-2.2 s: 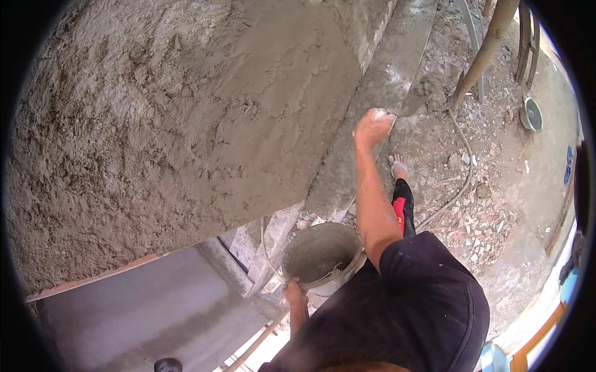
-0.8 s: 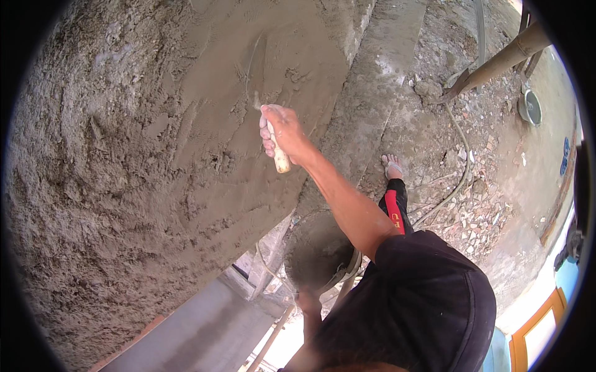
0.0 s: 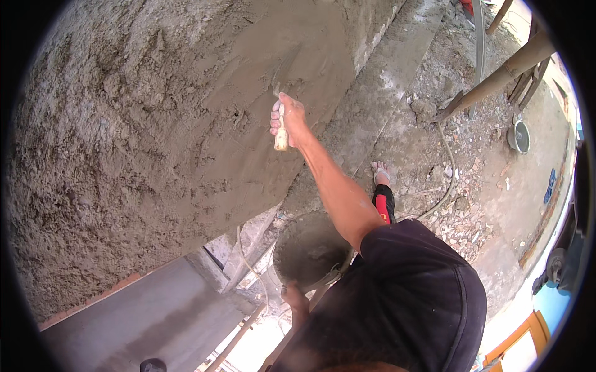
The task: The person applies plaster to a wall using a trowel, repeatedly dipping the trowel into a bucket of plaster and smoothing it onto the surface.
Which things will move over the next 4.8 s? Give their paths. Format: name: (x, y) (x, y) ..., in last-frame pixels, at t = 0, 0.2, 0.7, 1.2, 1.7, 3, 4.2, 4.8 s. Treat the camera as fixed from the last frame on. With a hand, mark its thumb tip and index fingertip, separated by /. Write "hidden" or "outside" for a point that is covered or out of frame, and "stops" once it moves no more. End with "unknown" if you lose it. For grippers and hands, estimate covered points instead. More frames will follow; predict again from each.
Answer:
plaster bucket with wire handle: (314, 250) (308, 256) (308, 268) (320, 269) (351, 261) (536, 271) (567, 174) (506, 163)
trowel with wooden handle: (278, 98) (246, 110) (343, 243) (299, 203) (337, 252) (515, 253) (550, 160) (493, 151)
left hand: (293, 281)/(293, 280) (286, 281)/(285, 276) (274, 267)/(270, 265) (254, 268)/(258, 267) (291, 280)/(297, 288) (549, 259)/(541, 253) (564, 172)/(559, 181) (499, 178)/(502, 181)
right hand: (280, 94)/(278, 107) (243, 112)/(242, 128) (365, 272)/(368, 261) (331, 233)/(332, 225) (382, 259)/(381, 255) (520, 260)/(523, 251) (559, 170)/(557, 159) (520, 137)/(517, 139)

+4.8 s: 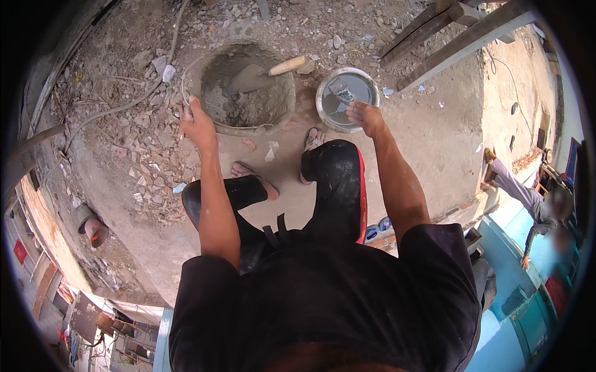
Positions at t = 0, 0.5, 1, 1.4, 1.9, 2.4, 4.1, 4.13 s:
plaster bucket with wire handle: (242, 88) (249, 91) (253, 92) (254, 87) (255, 84) (261, 90) stops
trowel with wooden handle: (265, 73) (265, 73) (274, 84) (249, 59) (270, 80) (295, 91) (262, 60) (265, 61)
left hand: (190, 98)/(202, 110) (212, 81)/(210, 89) (219, 83)/(214, 80) (226, 72)/(219, 70) (228, 66)/(224, 63) (250, 74)/(241, 64) (232, 90)/(224, 80) (233, 90)/(223, 79)
right hand: (357, 102)/(350, 103) (332, 82)/(324, 84) (285, 93)/(285, 84) (261, 59)/(257, 55) (282, 78)/(278, 73) (296, 89)/(306, 86) (281, 69)/(279, 61) (284, 73)/(283, 66)

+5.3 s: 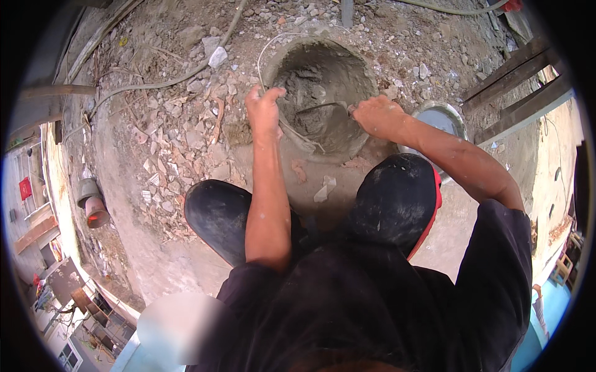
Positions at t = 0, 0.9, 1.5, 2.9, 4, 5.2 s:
trowel with wooden handle: (337, 113) (266, 216) hidden hidden hidden hidden
right hand: (365, 114)/(363, 111) (308, 303)/(334, 164) unknown

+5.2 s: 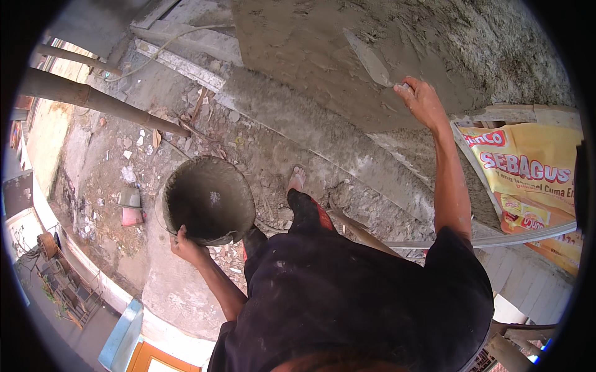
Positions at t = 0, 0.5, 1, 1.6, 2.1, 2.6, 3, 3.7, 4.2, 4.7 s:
plaster bucket with wire handle: (210, 201) (227, 193) (247, 174) (246, 172) (251, 163) (260, 136) (208, 106) (177, 100) (155, 113) (152, 129)
trowel with wooden handle: (380, 71) (359, 83) (390, 54) (372, 89) (420, 57) (290, 102) (213, 80) (216, 114) (179, 132) (168, 134)
left hand: (182, 225)/(178, 221) (198, 229)/(192, 224) (215, 205)/(210, 203) (215, 200)/(209, 195) (216, 187)/(212, 183) (226, 124)/(227, 98) (160, 87)/(166, 71) (162, 95)/(166, 58) (129, 116)/(128, 95) (129, 143)/(128, 135)
right hand: (393, 89)/(397, 92) (360, 102)/(367, 95) (391, 70)/(395, 64) (379, 107)/(383, 101) (421, 75)/(422, 72) (305, 139)/(305, 127) (233, 115)/(233, 97) (241, 129)/(246, 118) (195, 150)/(200, 135) (195, 138)/(201, 123)

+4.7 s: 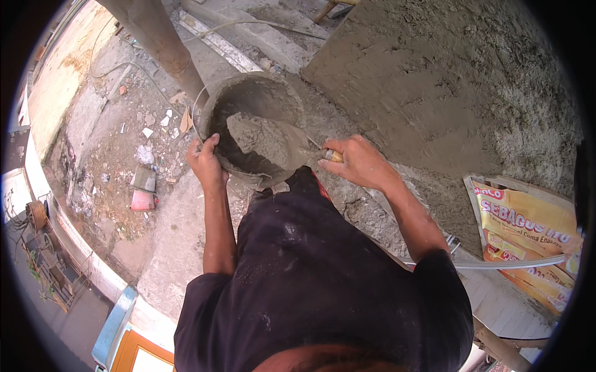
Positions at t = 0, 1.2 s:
trowel with wooden handle: (287, 145) (385, 33)
left hand: (217, 135)/(214, 124) (228, 141)/(225, 136)
right hand: (328, 163)/(327, 147) (387, 53)/(393, 48)

